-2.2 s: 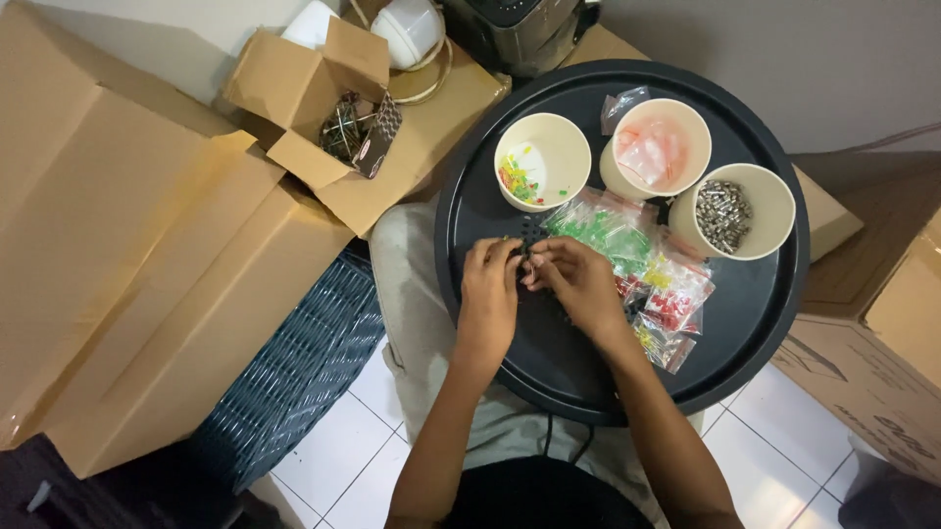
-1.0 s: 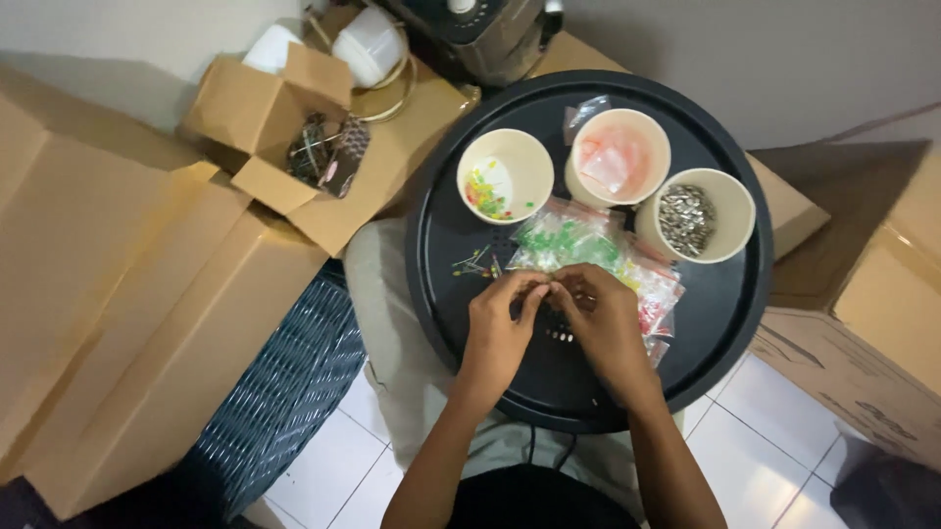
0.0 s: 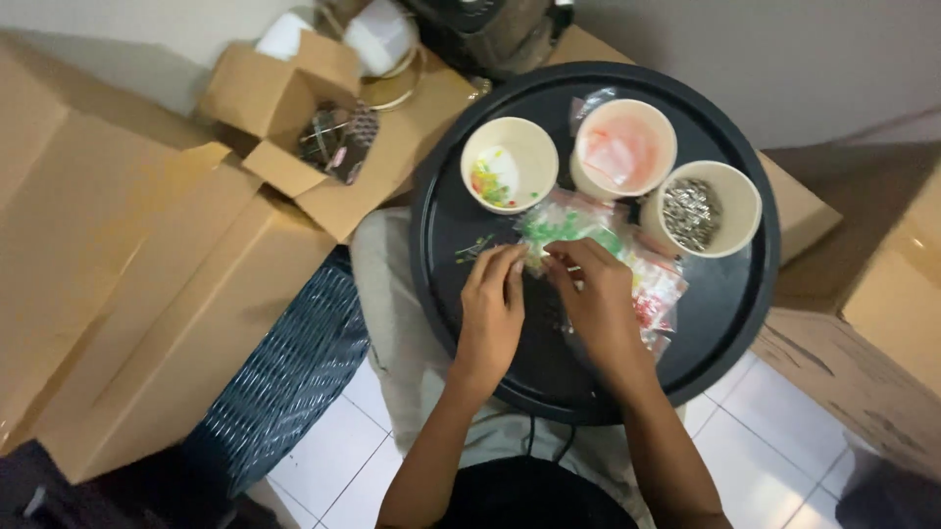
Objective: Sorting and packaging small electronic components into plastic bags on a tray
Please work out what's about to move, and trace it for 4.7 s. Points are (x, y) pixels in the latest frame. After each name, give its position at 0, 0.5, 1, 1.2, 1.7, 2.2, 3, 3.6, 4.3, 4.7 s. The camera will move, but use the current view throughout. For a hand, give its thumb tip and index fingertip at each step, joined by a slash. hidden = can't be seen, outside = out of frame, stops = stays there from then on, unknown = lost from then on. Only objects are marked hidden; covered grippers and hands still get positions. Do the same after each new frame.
small LED with wire legs: hidden hidden hidden (468, 252) (576, 289) (575, 310) hidden hidden hidden hidden
small LED with wire legs: hidden hidden hidden (494, 245) (588, 293) (591, 310) hidden hidden hidden hidden
left hand: (516, 264)/(528, 245) (437, 258)/(451, 241) (445, 253)/(445, 253) (465, 266)/(461, 255) (572, 303)/(570, 298) (576, 310)/(572, 304) (570, 309)/(573, 303) (488, 257)/(485, 249) (483, 275)/(463, 233) (495, 266)/(479, 231)
right hand: (549, 259)/(547, 247) (483, 243)/(490, 238) (489, 246)/(497, 241) (505, 257)/(507, 253) (593, 305)/(587, 284) (601, 314)/(598, 307) (582, 324)/(580, 314) (504, 254)/(503, 254) (496, 234)/(494, 234) (487, 254)/(470, 250)

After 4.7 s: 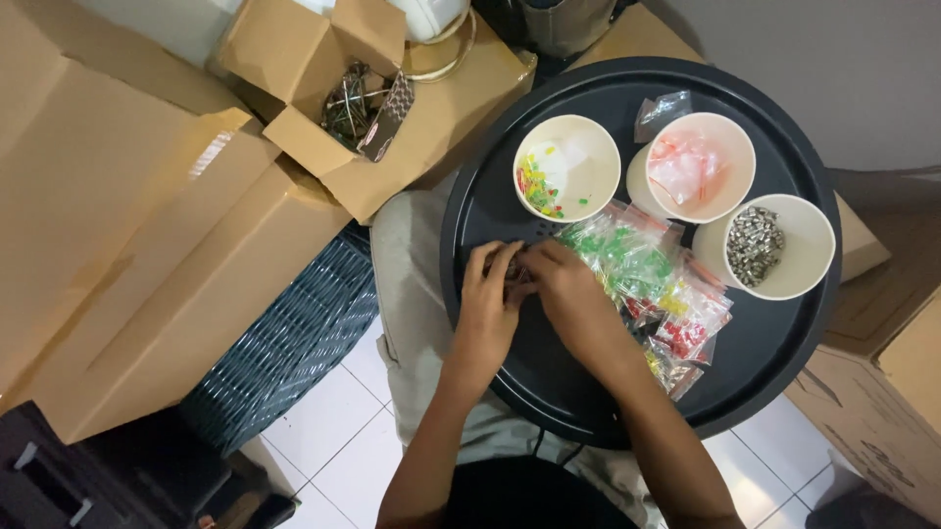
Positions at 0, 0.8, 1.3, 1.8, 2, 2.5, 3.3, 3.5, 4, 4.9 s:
white paper cup for mixed LEDs: (566, 169) (551, 207) (557, 200) stops
pile of mixed colored LEDs: (537, 187) (528, 209) (545, 212) (544, 215) (545, 213) (538, 225) (537, 225) (538, 224) (540, 227) (536, 236)
left hand: (534, 284)/(522, 244) (531, 264)/(498, 226) (490, 264)/(484, 221) (488, 266)/(486, 221) (483, 270)/(485, 220) (481, 271)/(488, 225) stops
right hand: (529, 272)/(511, 265) (600, 187)/(594, 166) (581, 240)/(580, 181) (582, 232)/(582, 177) (580, 236)/(581, 179) (572, 242)/(572, 185) (573, 246)/(574, 189) (571, 242)/(574, 186) (572, 243)/(573, 187) (570, 249)/(570, 198)

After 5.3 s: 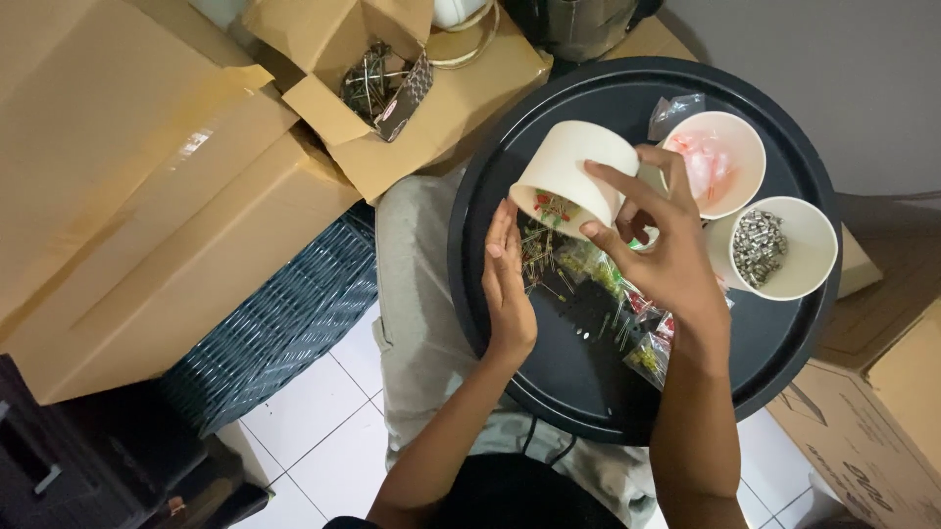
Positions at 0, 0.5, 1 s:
pile of mixed colored LEDs: (550, 219) (540, 245) (540, 245)
right hand: (586, 224)/(595, 170) (580, 226)/(588, 172) (573, 241)/(576, 187)

